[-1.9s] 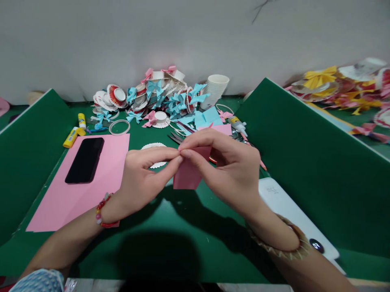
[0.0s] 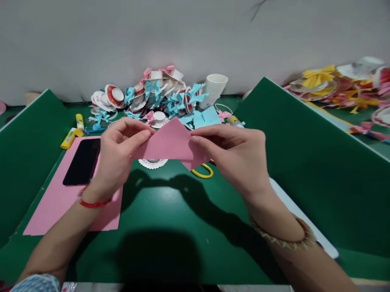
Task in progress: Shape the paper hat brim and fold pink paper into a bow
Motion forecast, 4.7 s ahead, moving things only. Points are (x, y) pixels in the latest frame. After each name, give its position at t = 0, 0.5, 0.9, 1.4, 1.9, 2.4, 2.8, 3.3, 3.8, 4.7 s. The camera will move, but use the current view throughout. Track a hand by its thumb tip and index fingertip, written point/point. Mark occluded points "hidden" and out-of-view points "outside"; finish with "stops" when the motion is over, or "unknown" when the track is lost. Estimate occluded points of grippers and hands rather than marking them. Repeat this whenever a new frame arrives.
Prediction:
folded pink paper: (172, 143) (175, 154) (179, 165) (174, 175) (170, 179) (159, 159) (164, 173) (162, 170) (162, 172) (140, 145)
left hand: (152, 132)/(149, 133) (172, 140)/(168, 151) (172, 147)/(176, 145) (168, 147)/(163, 158) (171, 151)/(159, 164) (148, 136)/(123, 143) (171, 153)/(171, 157) (171, 147)/(142, 160) (171, 152)/(173, 157) (133, 128)/(132, 133)
right hand: (194, 138)/(190, 140) (191, 142)/(183, 147) (189, 145)/(183, 154) (184, 154)/(180, 167) (177, 156)/(185, 168) (189, 145)/(189, 156) (182, 150)/(181, 158) (183, 151)/(184, 160) (182, 154)/(178, 160) (206, 126)/(204, 134)

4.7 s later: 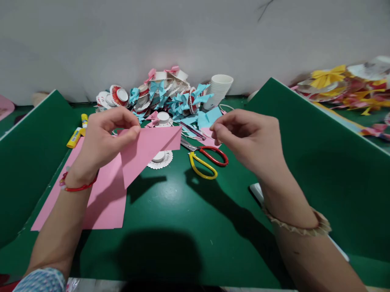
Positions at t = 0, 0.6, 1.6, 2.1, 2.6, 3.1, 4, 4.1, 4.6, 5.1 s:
folded pink paper: (146, 146) (166, 175) (173, 183) (162, 186) (169, 191) (171, 196) (163, 178) (166, 187) (173, 205) (154, 186)
left hand: (139, 129)/(139, 134) (169, 160)/(172, 166) (172, 198)/(175, 182) (160, 205)/(158, 183) (166, 192)/(164, 176) (162, 206)/(165, 194) (165, 183)/(164, 180) (172, 189)/(170, 186) (167, 185)/(166, 189) (148, 174)/(146, 177)
right hand: (211, 128)/(210, 136) (181, 157)/(177, 162) (179, 175)/(180, 178) (182, 180)/(181, 184) (175, 182)/(176, 183) (177, 176)/(177, 179) (176, 177)/(172, 177) (176, 177)/(175, 177) (171, 189)/(169, 190) (180, 183)/(180, 182)

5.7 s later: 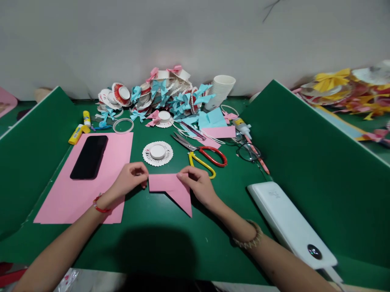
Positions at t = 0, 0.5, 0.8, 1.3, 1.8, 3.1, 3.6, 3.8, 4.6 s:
folded pink paper: (173, 187) (168, 187) (167, 188) (167, 189) (166, 189) (166, 190) (166, 189) (165, 190) (155, 186)
red and yellow scissors: (193, 148) (193, 148) (193, 148) (202, 139) hidden (153, 129) stops
pink craft knife: (194, 131) (194, 131) (194, 131) hidden hidden (199, 136) (180, 154) (199, 140) (181, 162)
left hand: (147, 175)/(146, 177) (166, 192)/(169, 184) (159, 185)/(164, 181) (161, 186)/(165, 183) (162, 187)/(163, 183) (157, 185)/(161, 185) (161, 190)/(161, 186) (156, 186)/(159, 185) (160, 182)/(165, 181)
right hand: (179, 173)/(180, 179) (188, 165)/(187, 160) (201, 164)/(201, 151) (204, 154)/(209, 140) unknown

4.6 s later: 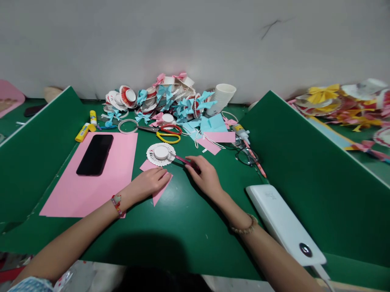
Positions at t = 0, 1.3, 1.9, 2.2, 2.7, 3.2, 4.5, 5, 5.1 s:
folded pink paper: (160, 183) (160, 187) (154, 178) (154, 178) (155, 178) stops
pink craft knife: (184, 161) (183, 175) (184, 175) (186, 177) (186, 176) (185, 174) (186, 175) (192, 170) (192, 170)
left hand: (164, 179)/(169, 179) (168, 183)/(163, 179) (173, 192)/(171, 178) (175, 196)/(173, 180) (172, 194)/(172, 180) (172, 194)/(171, 180) (171, 194)/(171, 180) (172, 194)/(172, 180) (169, 190)/(169, 176)
right hand: (186, 165)/(184, 160) (187, 177)/(183, 176) (178, 176)/(177, 176) (179, 177)/(177, 178) (180, 175)/(180, 178) (180, 175)/(181, 179) (180, 175)/(181, 179) (185, 170)/(187, 173) (185, 170)/(187, 173)

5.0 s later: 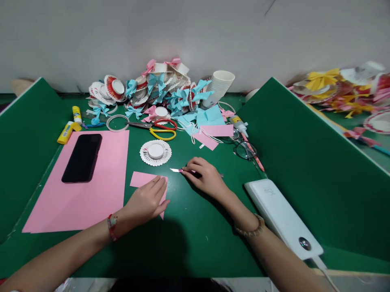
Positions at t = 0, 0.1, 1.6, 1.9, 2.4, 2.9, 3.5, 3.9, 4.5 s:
folded pink paper: (149, 181) (150, 179) (156, 183) (158, 182) (158, 181) (158, 180) (157, 179) (158, 179) (159, 184)
pink craft knife: (190, 172) (190, 171) (186, 182) (187, 180) (188, 177) (187, 176) (187, 176) (185, 176) (188, 177)
left hand: (169, 199)/(168, 184) (166, 195)/(165, 180) (164, 186)/(162, 185) (166, 190)/(167, 185) (172, 197)/(169, 183) (172, 196)/(169, 183) (172, 197)/(169, 183) (171, 197)/(169, 183) (178, 209)/(173, 187)
right hand: (182, 171)/(184, 174) (182, 171)/(184, 174) (179, 184)/(176, 183) (179, 181)/(179, 181) (181, 180)/(179, 179) (180, 178)/(178, 178) (181, 178)/(179, 178) (178, 177)/(176, 176) (182, 180)/(180, 180)

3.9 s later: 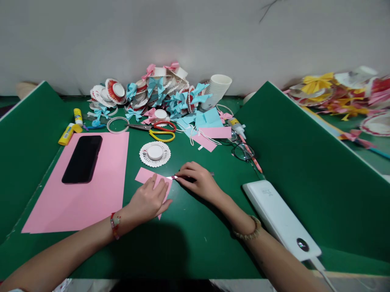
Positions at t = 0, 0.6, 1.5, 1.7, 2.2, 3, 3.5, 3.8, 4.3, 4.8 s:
folded pink paper: (157, 180) (158, 185) (162, 186) stops
left hand: (170, 198)/(168, 184) (176, 210)/(172, 188) (186, 223)/(178, 191) stops
right hand: (177, 178)/(175, 177) (180, 181)/(179, 181) (183, 181)/(182, 182) (183, 181)/(182, 182) (180, 182)/(179, 182) stops

